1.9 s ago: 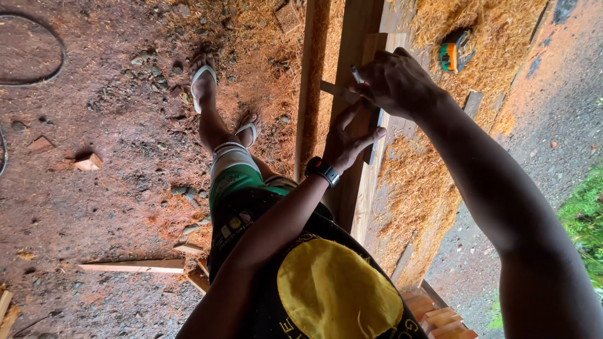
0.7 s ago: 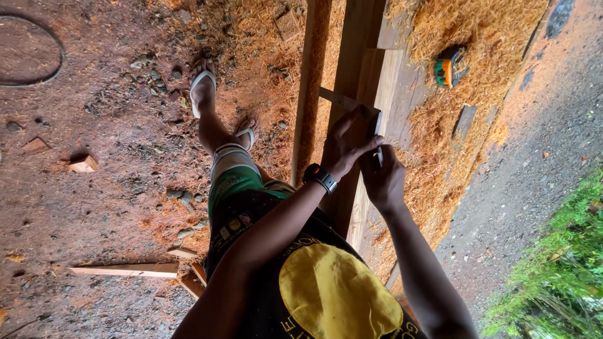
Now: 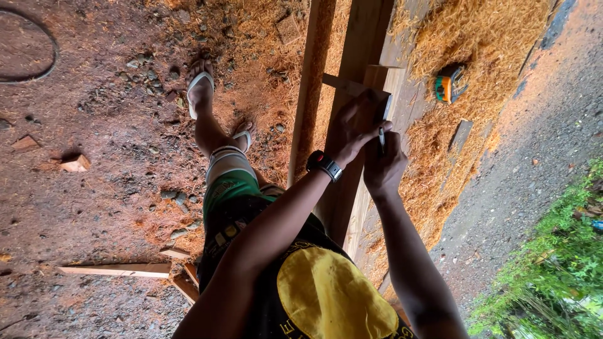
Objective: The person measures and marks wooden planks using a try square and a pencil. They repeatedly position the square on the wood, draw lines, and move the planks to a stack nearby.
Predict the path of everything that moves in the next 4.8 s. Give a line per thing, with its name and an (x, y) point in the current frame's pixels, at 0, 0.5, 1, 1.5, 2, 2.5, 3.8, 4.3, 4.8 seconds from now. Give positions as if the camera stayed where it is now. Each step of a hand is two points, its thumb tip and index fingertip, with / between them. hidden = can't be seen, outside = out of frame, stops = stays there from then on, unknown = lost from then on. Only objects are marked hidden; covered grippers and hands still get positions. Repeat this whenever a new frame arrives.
metal try square: (354, 89) (354, 86) (353, 84) (352, 84) (353, 85) (351, 83) (352, 76) stops
white pencil with dark tip: (382, 138) (380, 139) (381, 137) (382, 136) (461, 94) (374, 59) (383, 46) (380, 49) (375, 54)
left hand: (404, 111)/(363, 89) (401, 116)/(370, 99) (403, 109)/(360, 90) (406, 112)/(366, 92) (401, 119)/(369, 91) (390, 119)/(372, 86) (391, 114)/(372, 80) stops
right hand: (372, 145)/(380, 142) (372, 142)/(381, 140) (373, 143)/(381, 139) (372, 142)/(381, 140) (435, 85)/(421, 96) (361, 75)/(379, 70) (364, 59)/(370, 59) (363, 64)/(372, 60) (361, 65)/(384, 66)

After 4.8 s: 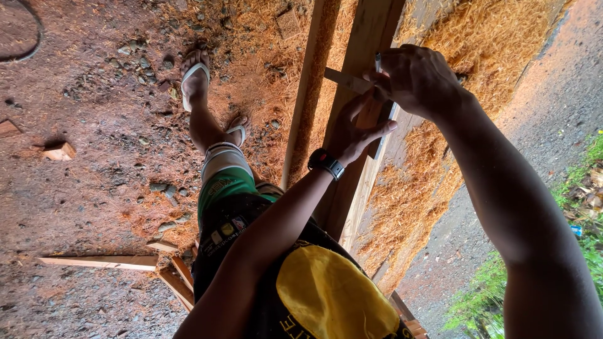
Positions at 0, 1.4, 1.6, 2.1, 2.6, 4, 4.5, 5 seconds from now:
metal try square: (355, 83) (359, 76) (359, 77) (358, 76) (362, 78) (360, 73) (356, 78) (371, 79)
white pencil with dark tip: (379, 62) (403, 49) (400, 51) (397, 50) (416, 81) (394, 50) (374, 59) (470, 90)
left hand: (393, 123)/(377, 86) (396, 115)/(377, 83) (396, 116)/(377, 82) (395, 116)/(376, 83) (403, 117)/(377, 86) (395, 113)/(378, 83) (394, 116)/(378, 83) (383, 111)/(370, 99)
right hand: (364, 72)/(387, 74) (380, 60)/(388, 65) (378, 61)/(395, 68) (377, 61)/(398, 69) (398, 61)/(395, 63) (373, 63)/(384, 70) (363, 68)/(385, 69) (431, 97)/(432, 111)

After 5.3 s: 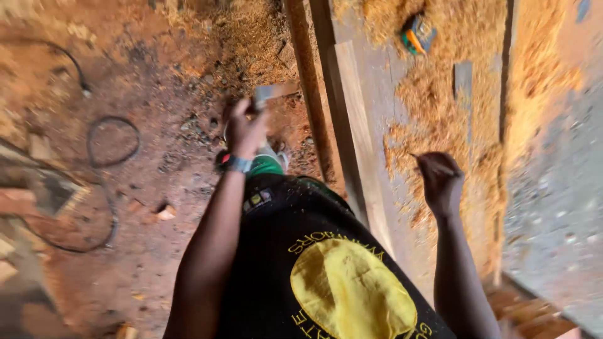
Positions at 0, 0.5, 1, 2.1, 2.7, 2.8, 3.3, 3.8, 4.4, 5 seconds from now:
metal try square: (269, 92) (238, 119) (291, 150) (325, 141) (346, 165) (340, 197) outside outside stops
white pencil with dark tip: (422, 159) (396, 263) (333, 308) outside outside outside outside outside outside outside
long wooden plank with reddish end: (364, 155) (364, 155) (364, 155) (364, 218) (371, 223) stops
left hand: (267, 113)/(263, 106) (217, 111)/(218, 114) (289, 143)/(289, 136) (333, 149)/(334, 144) (344, 175)/(337, 169) (336, 202)/(334, 192) (378, 338)/(378, 334) outside outside outside
right hand: (416, 157)/(419, 159) (405, 246)/(399, 238) (347, 298)/(344, 290) outside outside outside outside outside outside outside

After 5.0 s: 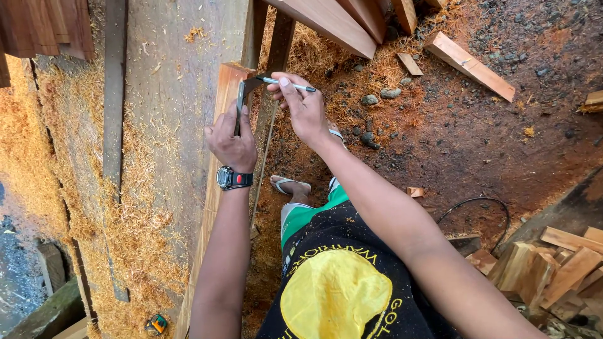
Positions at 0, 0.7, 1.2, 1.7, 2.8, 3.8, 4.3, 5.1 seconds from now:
metal try square: (247, 86) (247, 86) (247, 85) (246, 89) (199, 87) (202, 74) (195, 71) (193, 69)
white pencil with dark tip: (287, 85) (285, 82) (285, 81) (327, 80) (352, 90) (400, 95) (381, 101) (225, 55)
left hand: (244, 108)/(239, 100) (245, 107)/(240, 98) (244, 108)/(240, 98) (231, 115)/(231, 108) (272, 123)/(263, 106) (266, 105)/(252, 87) stops
right hand: (283, 80)/(272, 74) (280, 77)/(266, 73) (281, 76)/(269, 74) (325, 76)/(310, 72) (345, 96)/(334, 110) (391, 99)/(377, 111) (374, 90)/(358, 103) (208, 62)/(209, 55)

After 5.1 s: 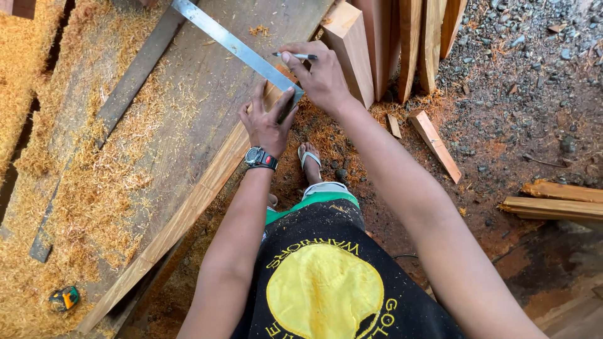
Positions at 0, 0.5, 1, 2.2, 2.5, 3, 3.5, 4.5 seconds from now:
metal try square: (247, 55) (251, 55) (251, 53) (150, 125) stops
white pencil with dark tip: (296, 57) (314, 63) (320, 75) (241, 209) (244, 219) (279, 227) (291, 222) (206, 199)
long wooden plank with reddish end: (199, 197) (199, 197) (199, 197) (189, 215) (195, 211) (151, 200) (146, 198) (114, 237)
left hand: (296, 108)/(292, 89) (298, 108)/(292, 87) (298, 109)/(291, 87) (185, 243)/(162, 227) (202, 226)/(187, 211) (170, 203)/(152, 192) (167, 191)/(149, 182) (128, 282)/(113, 287)
right hand: (283, 55)/(280, 51) (297, 68)/(297, 67) (302, 77)/(305, 80) (227, 202)/(227, 197) (231, 215)/(232, 206) (266, 215)/(267, 208) (280, 214)/(280, 208) (206, 220)/(195, 200)

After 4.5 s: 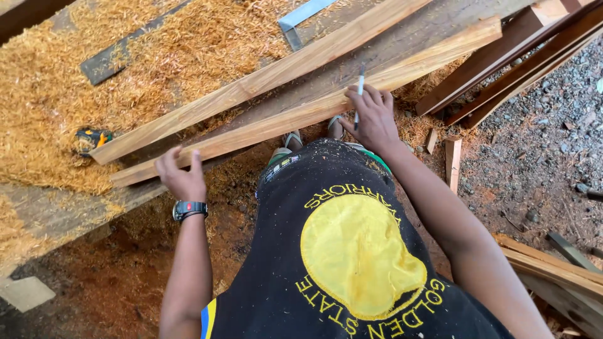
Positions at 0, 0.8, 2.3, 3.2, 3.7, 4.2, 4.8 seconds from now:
white pencil with dark tip: (359, 96) hidden (455, 155) (473, 155) outside outside outside
long pale wooden plank: (306, 114) (311, 148) (388, 85) (436, 85) outside outside (591, 10)
left hand: (194, 151)/(178, 147) (172, 153)/(173, 156) outside outside unknown
right hand: (339, 119)/(344, 92) (351, 142)/(355, 147) (433, 174)/(435, 149) (443, 162)/(466, 136) outside outside (588, 56)/(593, 48)

